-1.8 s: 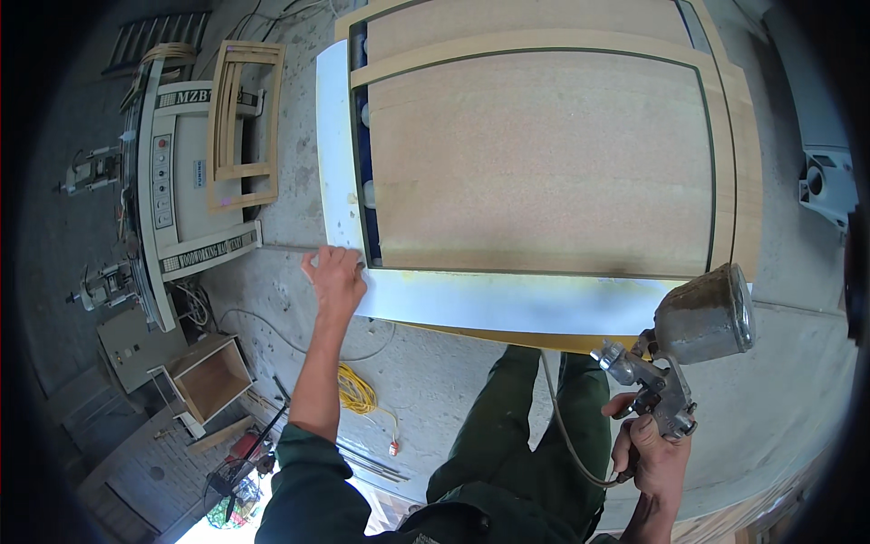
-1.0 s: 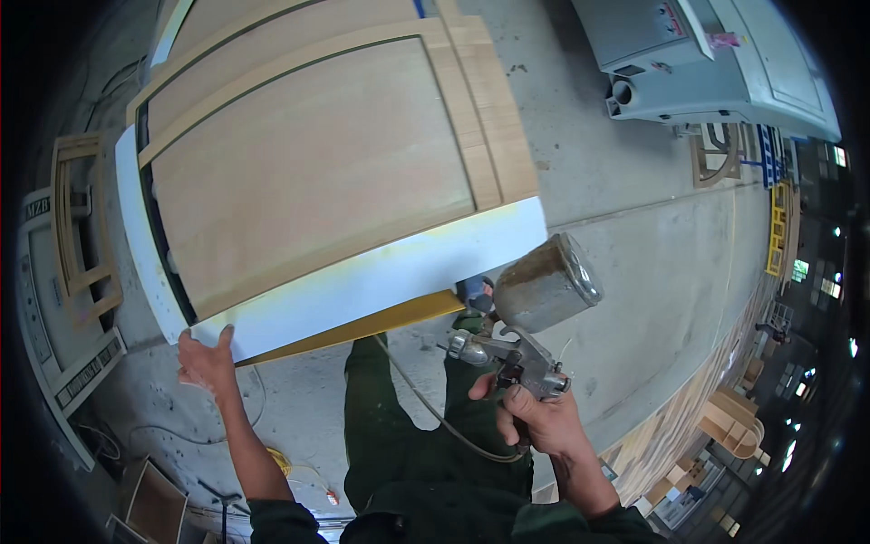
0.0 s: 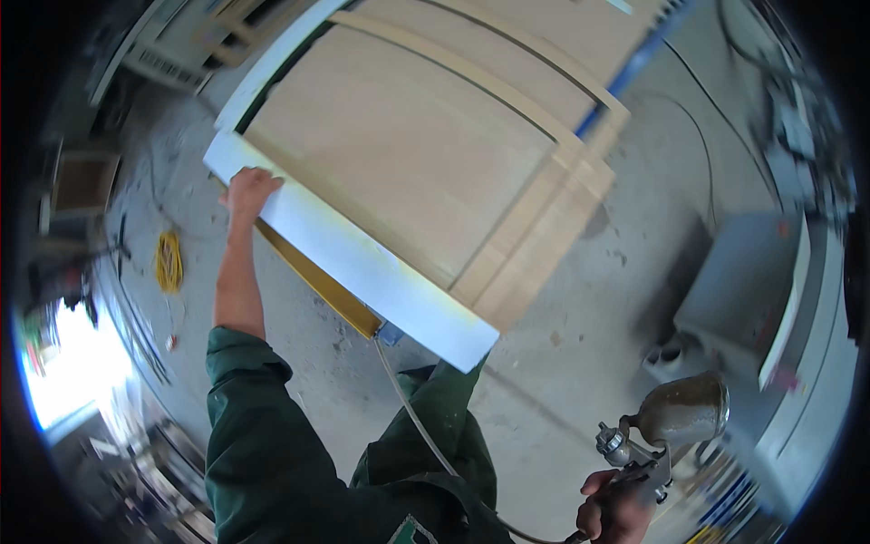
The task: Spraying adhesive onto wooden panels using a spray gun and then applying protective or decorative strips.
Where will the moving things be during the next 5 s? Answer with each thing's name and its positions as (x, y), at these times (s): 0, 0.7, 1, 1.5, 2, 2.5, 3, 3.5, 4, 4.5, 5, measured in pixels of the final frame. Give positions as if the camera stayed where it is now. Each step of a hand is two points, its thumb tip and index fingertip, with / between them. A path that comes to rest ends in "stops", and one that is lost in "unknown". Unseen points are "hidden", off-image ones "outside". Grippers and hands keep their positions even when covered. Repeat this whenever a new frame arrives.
metal spray gun with cup and air hose: (655, 449) (509, 70) (447, 27) (383, 8) outside outside (376, 13) (367, 8) (388, 18) stops
left hand: (277, 183)/(266, 180) (298, 205)/(268, 190) (292, 209)/(276, 198) (297, 222)/(282, 205) stops
right hand: (630, 495)/(593, 481) (540, 97)/(520, 160) (463, 38)/(456, 71) (382, 21)/(391, 49) outside/(348, 26) (335, 4)/(348, 31) (375, 23)/(393, 52) (365, 20)/(376, 48) (388, 28)/(392, 58) (382, 31)/(392, 58) (386, 33)/(404, 62)

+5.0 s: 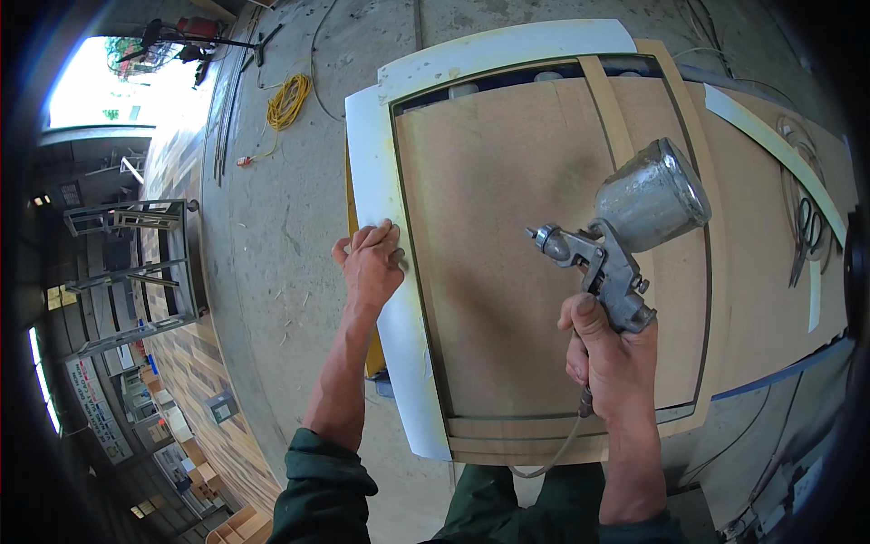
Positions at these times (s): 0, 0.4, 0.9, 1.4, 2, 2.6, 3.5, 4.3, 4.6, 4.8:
metal spray gun with cup and air hose: (614, 253) (621, 355) (617, 294) (624, 336) (608, 526) (585, 530) hidden (740, 493) (750, 421) (750, 377)
left hand: (390, 254)/(396, 232) (388, 251)/(393, 230) (387, 252)/(393, 230) (389, 252)/(394, 230) (405, 230)/(398, 202) (402, 237)/(403, 232) (490, 519)/(486, 508) outside (426, 522)/(431, 524) (394, 478)/(399, 483)
right hand: (586, 292)/(572, 320) (589, 404)/(584, 410) (582, 334)/(569, 349) (593, 385)/(578, 386) outside/(569, 539) (561, 543)/(545, 538) (614, 540)/(599, 523) (717, 524)/(723, 481) (731, 469)/(728, 416) (739, 435)/(715, 405)

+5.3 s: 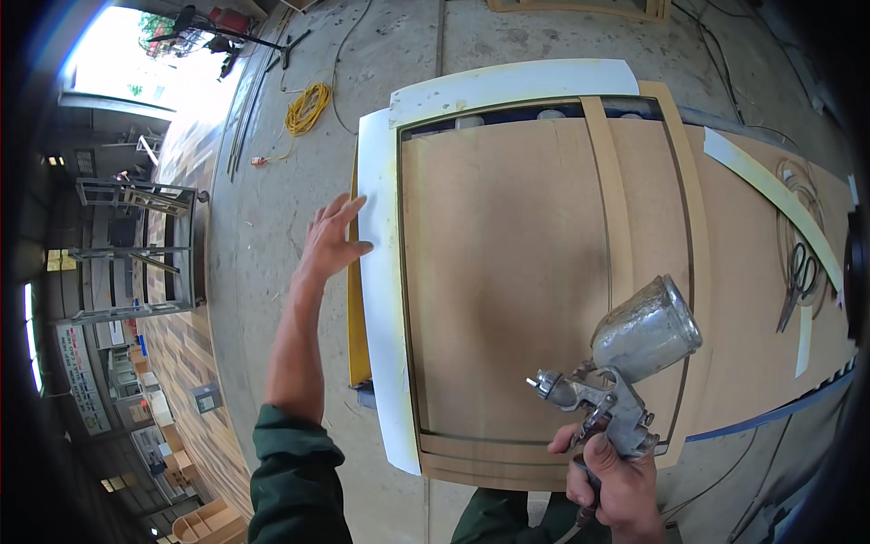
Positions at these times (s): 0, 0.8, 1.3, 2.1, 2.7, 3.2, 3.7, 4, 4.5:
metal spray gun with cup and air hose: (616, 384) (578, 214) (558, 170) (578, 228) (591, 220) (594, 344) (626, 279) (616, 348) (627, 384)
left hand: (362, 248)/(358, 202) (382, 258)/(385, 201) (381, 256)/(384, 200) (381, 256)/(384, 199) (381, 255)/(385, 197) (378, 253)/(383, 197) (374, 254)/(381, 198) (372, 251)/(381, 197) (372, 247)/(381, 194)
right hand: (599, 435)/(579, 428) (541, 256)/(531, 286) (531, 194)/(524, 231) (546, 263)/(539, 303) (552, 251)/(541, 292) (564, 383)/(560, 403) (602, 317)/(582, 349) (594, 395)/(584, 408) (599, 432)/(587, 427)

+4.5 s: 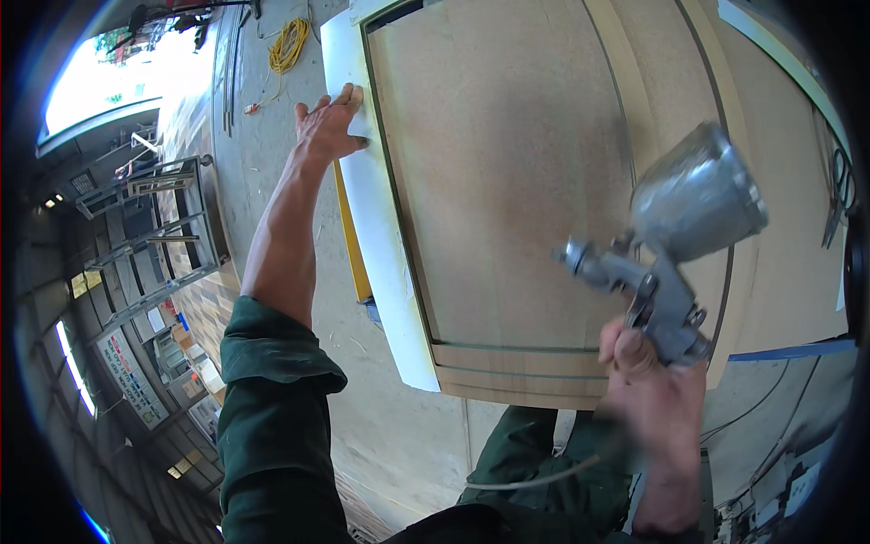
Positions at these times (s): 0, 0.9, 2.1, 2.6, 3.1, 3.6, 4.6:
metal spray gun with cup and air hose: (663, 269) (635, 339) (699, 380) (724, 347) (706, 341) stops
left hand: (356, 146)/(357, 90) (363, 127)/(364, 115) (458, 406)/(459, 414) (636, 359)/(623, 329) (633, 352)/(614, 313) (640, 351)/(622, 311) (626, 354)/(611, 309)
right hand: (628, 337)/(613, 330) (607, 373)/(597, 347) (670, 412)/(672, 365) (702, 369)/(703, 327) (684, 362)/(686, 324) (694, 357)/(683, 323) (691, 364)/(685, 327)

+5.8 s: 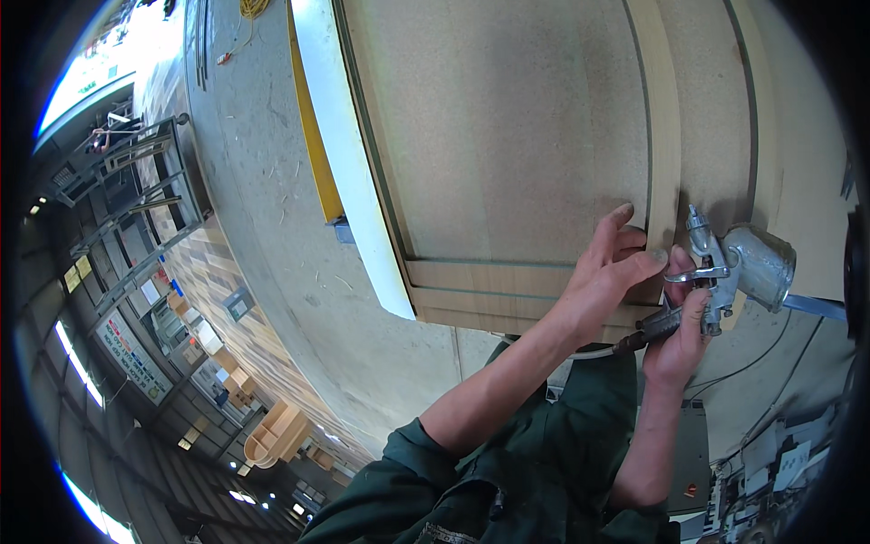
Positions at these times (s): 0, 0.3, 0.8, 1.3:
metal spray gun with cup and air hose: (722, 271) (723, 272) (727, 274) (687, 360)
left hand: (650, 256)/(623, 211) (653, 252)/(630, 212) (631, 248)/(618, 213) (358, 251)/(340, 233)
right hand: (708, 293)/(697, 255) (710, 293)/(696, 254) (714, 294)/(696, 254) (664, 406)/(635, 355)

